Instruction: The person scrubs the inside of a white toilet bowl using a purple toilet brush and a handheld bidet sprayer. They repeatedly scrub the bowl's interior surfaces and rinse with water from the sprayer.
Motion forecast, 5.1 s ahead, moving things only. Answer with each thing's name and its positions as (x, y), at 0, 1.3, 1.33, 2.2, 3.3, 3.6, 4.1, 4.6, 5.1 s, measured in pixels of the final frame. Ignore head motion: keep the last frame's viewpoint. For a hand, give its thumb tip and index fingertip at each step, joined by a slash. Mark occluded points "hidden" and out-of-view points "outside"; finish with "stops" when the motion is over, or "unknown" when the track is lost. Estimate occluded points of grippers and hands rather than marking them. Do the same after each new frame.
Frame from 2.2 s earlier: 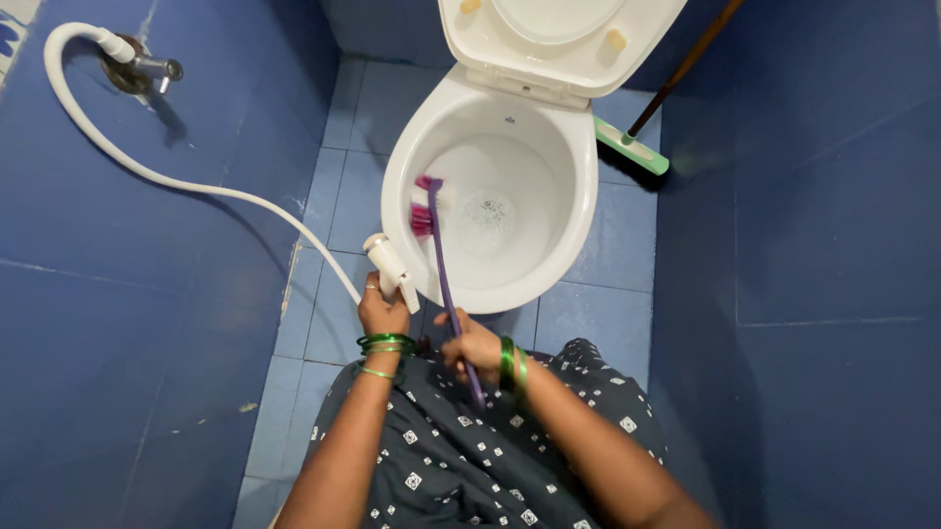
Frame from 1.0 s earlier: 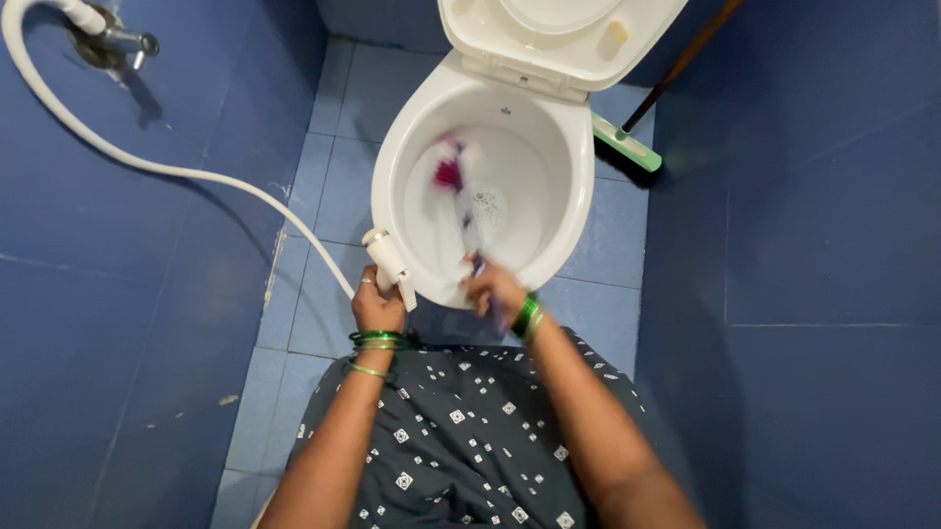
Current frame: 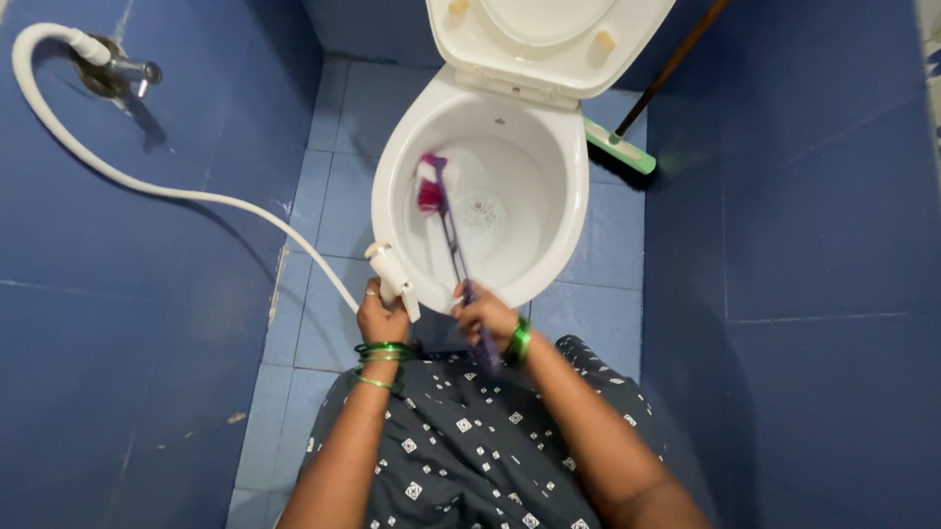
purple toilet brush: (454, 247) (470, 226) (454, 235) (458, 265) (571, 275) (581, 214) (571, 258) (493, 304) (442, 281)
right hand: (464, 319)/(458, 292) (468, 304)/(467, 272) (461, 316)/(459, 284) (550, 370)/(522, 340) (635, 317)/(629, 288) (627, 266)/(636, 236) (608, 329)/(620, 299) (535, 348)/(536, 350) (466, 365)/(457, 344)

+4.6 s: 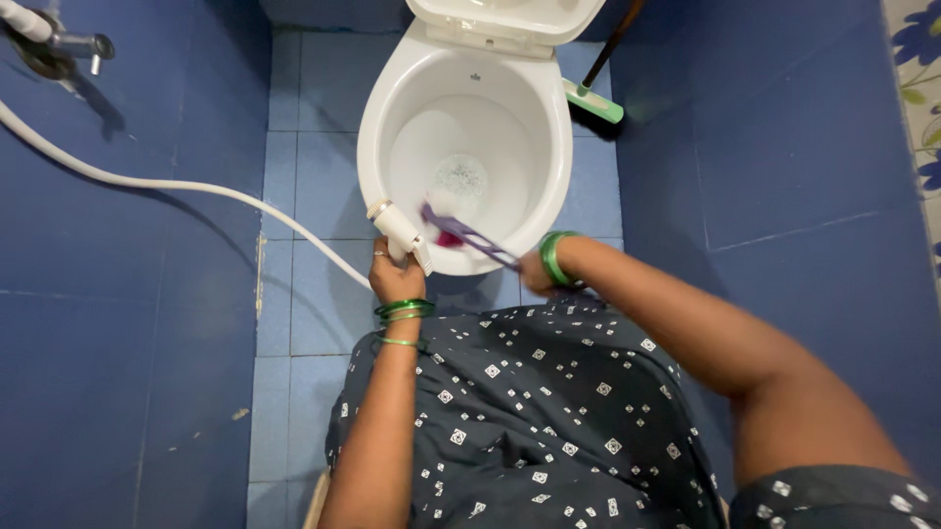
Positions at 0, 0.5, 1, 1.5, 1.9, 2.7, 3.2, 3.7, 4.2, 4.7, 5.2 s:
purple toilet brush: (493, 251) (439, 236) (469, 185) (488, 176) (475, 175) (478, 180) (493, 185) (500, 185) (481, 195) (472, 197) (470, 201)
white handheld bidet sprayer: (398, 235) (398, 235) (394, 238) (404, 236) (406, 235) (412, 237) (412, 239) (415, 245) stops
left hand: (413, 245)/(397, 236) (410, 246)/(393, 238) (408, 249)/(391, 242) (417, 247)/(398, 238) (417, 250)/(398, 239) (422, 251)/(405, 238) (422, 254)/(408, 243) (425, 257)/(409, 246) stops
right hand: (539, 286)/(539, 290) (474, 313)/(463, 295) (472, 253)/(467, 229) (491, 230)/(488, 209) (489, 235)/(487, 216) (481, 256)/(478, 235) (488, 239)/(489, 221) (499, 233)/(499, 217) (485, 256)/(481, 240) (486, 260)/(481, 241) (479, 263)/(473, 251)

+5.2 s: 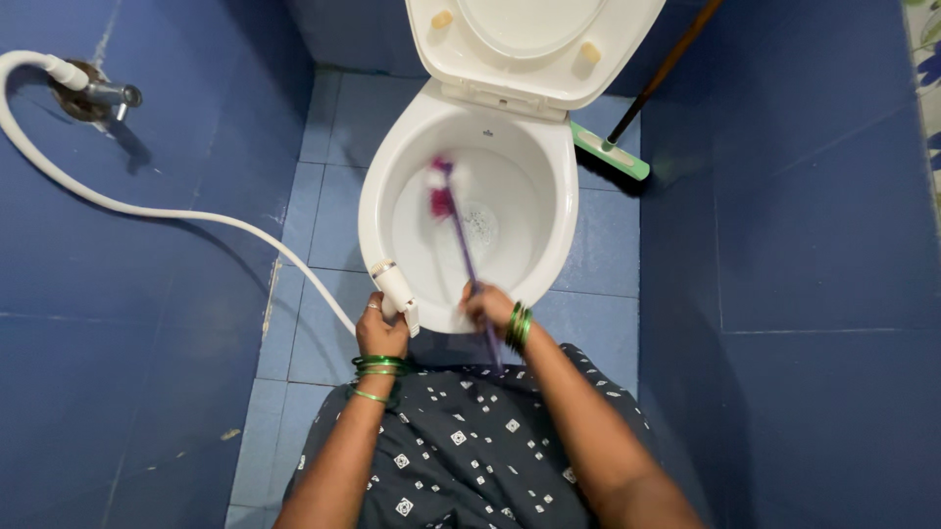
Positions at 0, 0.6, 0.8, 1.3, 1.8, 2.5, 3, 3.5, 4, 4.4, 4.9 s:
purple toilet brush: (465, 247) (444, 276) (459, 252) (458, 266) (454, 292) (481, 346) (465, 354) (451, 351) (452, 328) (482, 310) (498, 281)
right hand: (467, 311)/(464, 297) (447, 339)/(450, 280) (450, 304)/(466, 253) (450, 312)/(456, 261) (455, 348)/(459, 290) (507, 433)/(486, 388) (500, 431)/(489, 416) (449, 416)/(450, 385) (455, 395)/(450, 356) (417, 426)/(460, 382) (445, 369)/(481, 336)

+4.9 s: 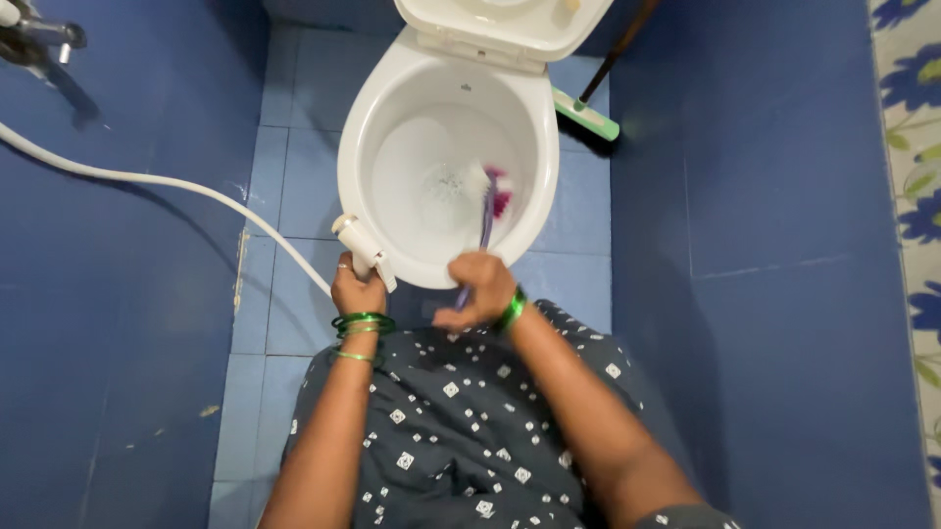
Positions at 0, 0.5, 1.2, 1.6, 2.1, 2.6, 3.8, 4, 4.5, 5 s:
purple toilet brush: (485, 231) (477, 232) (476, 203) (486, 215) (491, 238) (509, 237) (465, 212) (455, 184) (473, 196) (470, 224)
white handheld bidet sprayer: (362, 248) (366, 264) (363, 262) (371, 266) (369, 264) (372, 269) (382, 269) (385, 267) (398, 271) (398, 265)
left hand: (381, 262)/(364, 254) (394, 264)/(369, 253) (391, 260)/(369, 258) (396, 265)/(371, 259) (395, 262)/(371, 260) (398, 268)/(374, 263) (407, 268)/(381, 258) (410, 269)/(387, 261) (422, 271)/(399, 268) (421, 266)/(398, 261)
right hand: (438, 318)/(471, 285) (423, 305)/(460, 280) (442, 283)/(450, 280) (456, 280)/(464, 281) (458, 277)/(483, 286) (549, 209)/(568, 230) (510, 200)/(517, 217) (527, 198)/(530, 213) (520, 192)/(520, 207) (491, 204)/(498, 218)

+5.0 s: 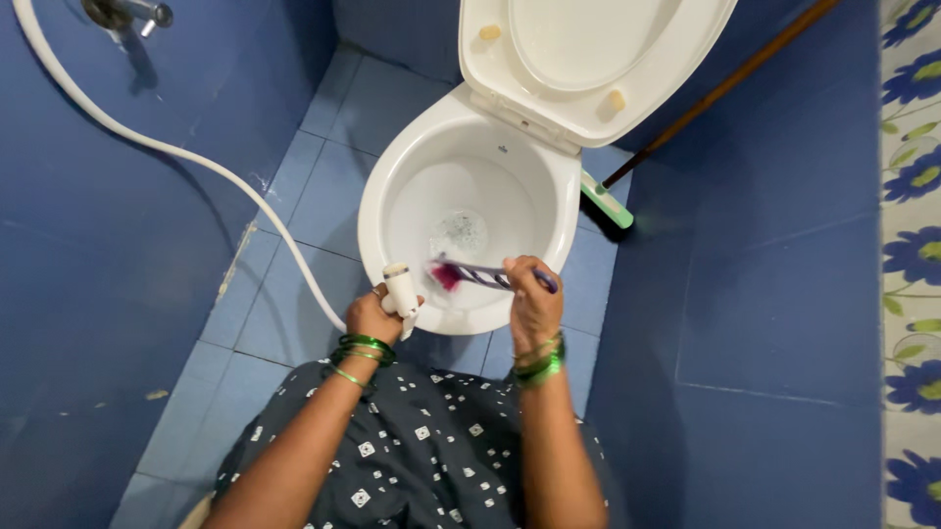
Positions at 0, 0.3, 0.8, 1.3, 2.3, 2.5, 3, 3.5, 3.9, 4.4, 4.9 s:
purple toilet brush: (485, 276) (486, 273) (476, 258) (490, 284) (492, 246) (495, 237) (477, 202) (493, 255) (500, 261) (494, 245) (491, 245)
right hand: (510, 264)/(514, 279) (436, 328)/(458, 321) (428, 339)/(427, 331) (431, 362)/(433, 352) (557, 269)/(551, 278) (590, 258)/(568, 271) (513, 223)/(514, 234) (468, 355)/(466, 350) (484, 367)/(480, 363) (487, 351)/(485, 348) (500, 357)/(496, 352)

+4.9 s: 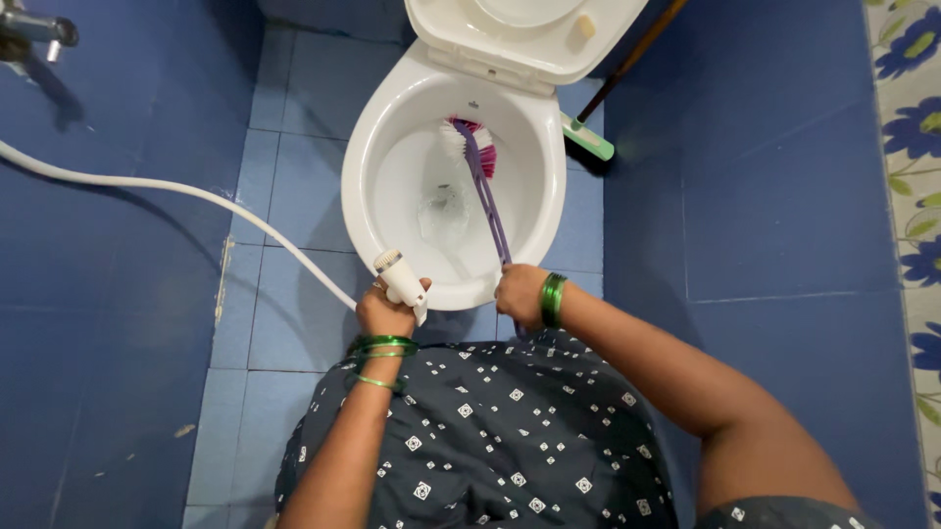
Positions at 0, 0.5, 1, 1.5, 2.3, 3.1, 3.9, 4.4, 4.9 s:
purple toilet brush: (490, 210) (507, 212) (520, 231) (518, 249) (518, 221) (510, 229) (525, 265) (510, 281) (470, 250)
white handheld bidet sprayer: (400, 282) (399, 282) (398, 283) (400, 282) (370, 252) (386, 258) (387, 257) (390, 261) (398, 282)
left hand: (430, 284)/(404, 270) (430, 285)/(405, 275) (427, 282)/(404, 283) (429, 283)/(400, 268) (400, 249)/(376, 250) (417, 258)/(389, 253) (417, 256)/(389, 252) (421, 264)/(395, 260) (427, 285)/(414, 280)
right hand: (525, 319)/(519, 315) (542, 337)/(539, 324) (525, 353)/(522, 341) (524, 358)/(519, 347) (532, 334)/(526, 321) (533, 337)/(524, 326) (541, 371)/(533, 360) (499, 362)/(505, 353) (534, 242)/(523, 260)

